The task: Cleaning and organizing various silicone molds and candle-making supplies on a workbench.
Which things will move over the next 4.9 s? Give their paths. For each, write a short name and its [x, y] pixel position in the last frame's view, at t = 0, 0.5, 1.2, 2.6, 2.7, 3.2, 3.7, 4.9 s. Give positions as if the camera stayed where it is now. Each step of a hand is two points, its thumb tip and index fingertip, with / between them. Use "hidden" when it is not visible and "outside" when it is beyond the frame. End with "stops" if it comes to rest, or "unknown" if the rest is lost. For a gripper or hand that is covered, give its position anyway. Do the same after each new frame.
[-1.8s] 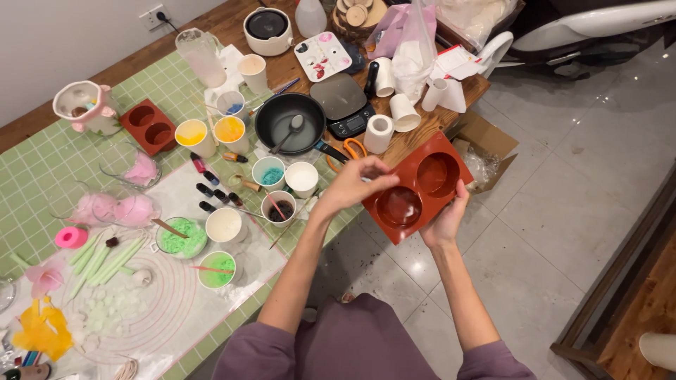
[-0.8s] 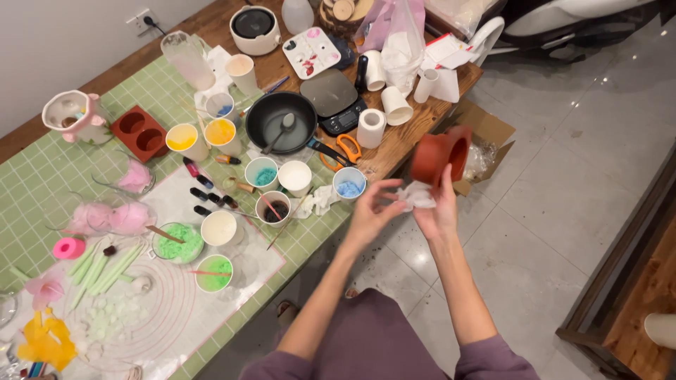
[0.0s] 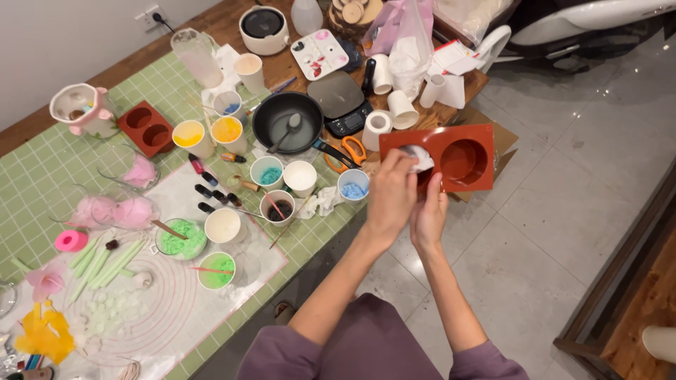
red two-cavity silicone mold: [437, 159] [439, 166] [465, 163] [471, 170] [467, 172] [446, 198] [429, 180] [436, 194]
crumpled white tissue: [419, 158] [424, 178] [420, 190] [394, 187] [394, 184] [399, 181] [403, 179] [369, 172]
left hand: [411, 173]/[416, 161] [415, 177]/[422, 172] [412, 186]/[421, 176] [383, 180]/[398, 179] [393, 184]/[400, 173] [432, 207]/[432, 194] [414, 184]/[410, 171] [373, 156]/[380, 154]
right hand: [442, 175]/[420, 166] [443, 184]/[422, 176] [468, 179]/[444, 172] [479, 186]/[459, 162] [474, 188]/[456, 166] [437, 189]/[450, 166] [431, 191]/[424, 186] [453, 202]/[438, 198]

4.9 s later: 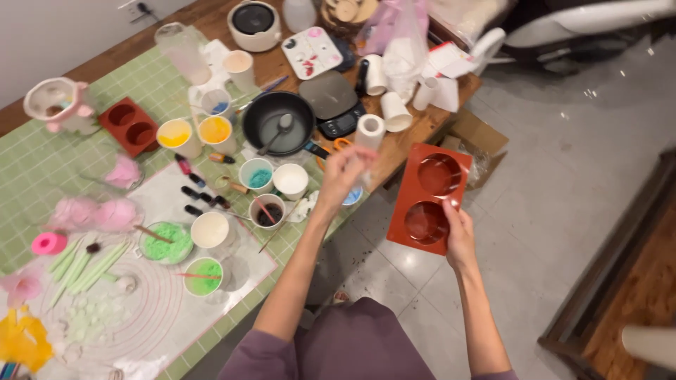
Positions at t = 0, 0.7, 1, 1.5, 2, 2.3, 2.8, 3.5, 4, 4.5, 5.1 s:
red two-cavity silicone mold: [431, 197] [214, 173] [81, 185] [22, 151] [75, 134] [37, 109] [27, 79] [37, 74] [20, 77] [7, 87] [0, 104]
crumpled white tissue: [364, 175] [169, 186] outside [8, 230] [102, 226] [98, 156] [98, 176] [48, 138] [73, 145] [78, 160] [105, 189]
left hand: [369, 159]/[375, 157] [191, 184]/[192, 178] outside [10, 234]/[6, 229] [94, 222]/[92, 223] [95, 155]/[90, 154] [93, 190]/[97, 172] [51, 144]/[51, 139] [71, 150]/[72, 144] [69, 162]/[81, 162] [105, 198]/[105, 191]
right hand: [447, 206]/[433, 202] [254, 173]/[244, 163] [136, 176]/[128, 167] [90, 150]/[83, 144] [134, 135]/[130, 128] [99, 110]/[94, 105] [88, 83]/[84, 76] [98, 77]/[94, 71] [84, 83]/[80, 77] [69, 91]/[65, 86] [59, 106]/[56, 105]

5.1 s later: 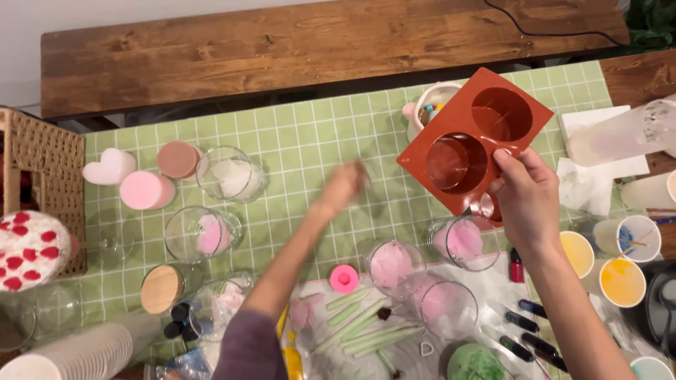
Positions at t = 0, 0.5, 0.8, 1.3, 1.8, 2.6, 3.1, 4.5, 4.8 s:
red two-cavity silicone mold: [475, 139] [377, 178] [322, 176] [295, 206] stops
crumpled white tissue: [363, 176] [307, 101] [286, 74] [300, 116] [336, 140] [402, 147] hidden hidden hidden
red two-cavity silicone mold: [485, 209] [485, 209] [485, 209] [485, 209] [485, 209] [501, 166] [480, 187] stops
white and pink ceramic pot with colorful pieces: [432, 109] [432, 109] [432, 109] [432, 109] [432, 109] [417, 97] [204, 75] [306, 88] [339, 94]
clear glass with white wax: [231, 174] [231, 174] [231, 174] [231, 174] [231, 174] [231, 174] [231, 174] [309, 141] [307, 133]
clear glass with pink wax: [203, 233] [203, 233] [203, 233] [203, 233] [203, 233] [203, 233] [203, 233] [203, 233] [196, 221]
left hand: [357, 184]/[363, 179] [300, 98]/[305, 88] [281, 68]/[286, 50] [300, 111]/[307, 98] [326, 128]/[333, 115] [402, 105]/[403, 120] [194, 62]/[216, 92] [309, 132]/[290, 138] [203, 212]/[185, 193]
right hand: [504, 155]/[493, 147] [400, 179]/[392, 172] [333, 185]/[337, 187] [355, 200]/[345, 196] [517, 156]/[521, 148] [522, 163]/[523, 164] [391, 107]/[398, 83] [343, 114]/[336, 86] [372, 118]/[362, 93]

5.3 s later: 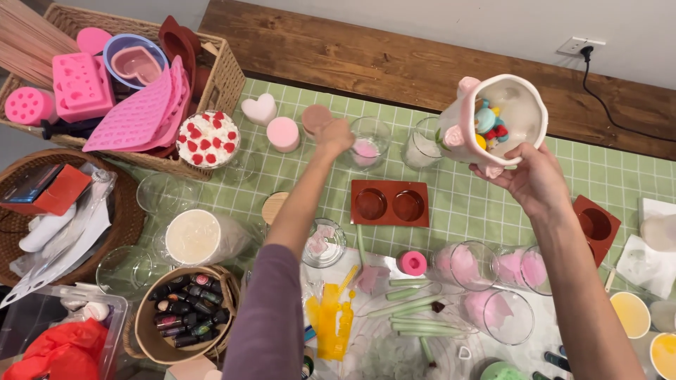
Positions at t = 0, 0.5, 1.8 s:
white and pink ceramic pot with colorful pieces: [497, 121] [403, 143] [282, 182]
clear glass with pink wax: [367, 144] hidden [382, 139]
glass jar with wooden lid: [276, 208] [276, 208] [234, 199]
left hand: [349, 137]/[345, 136] [293, 172]/[286, 158] [258, 236]/[245, 217]
right hand: [511, 151]/[501, 129] [428, 164]/[428, 142] [303, 182]/[308, 167]

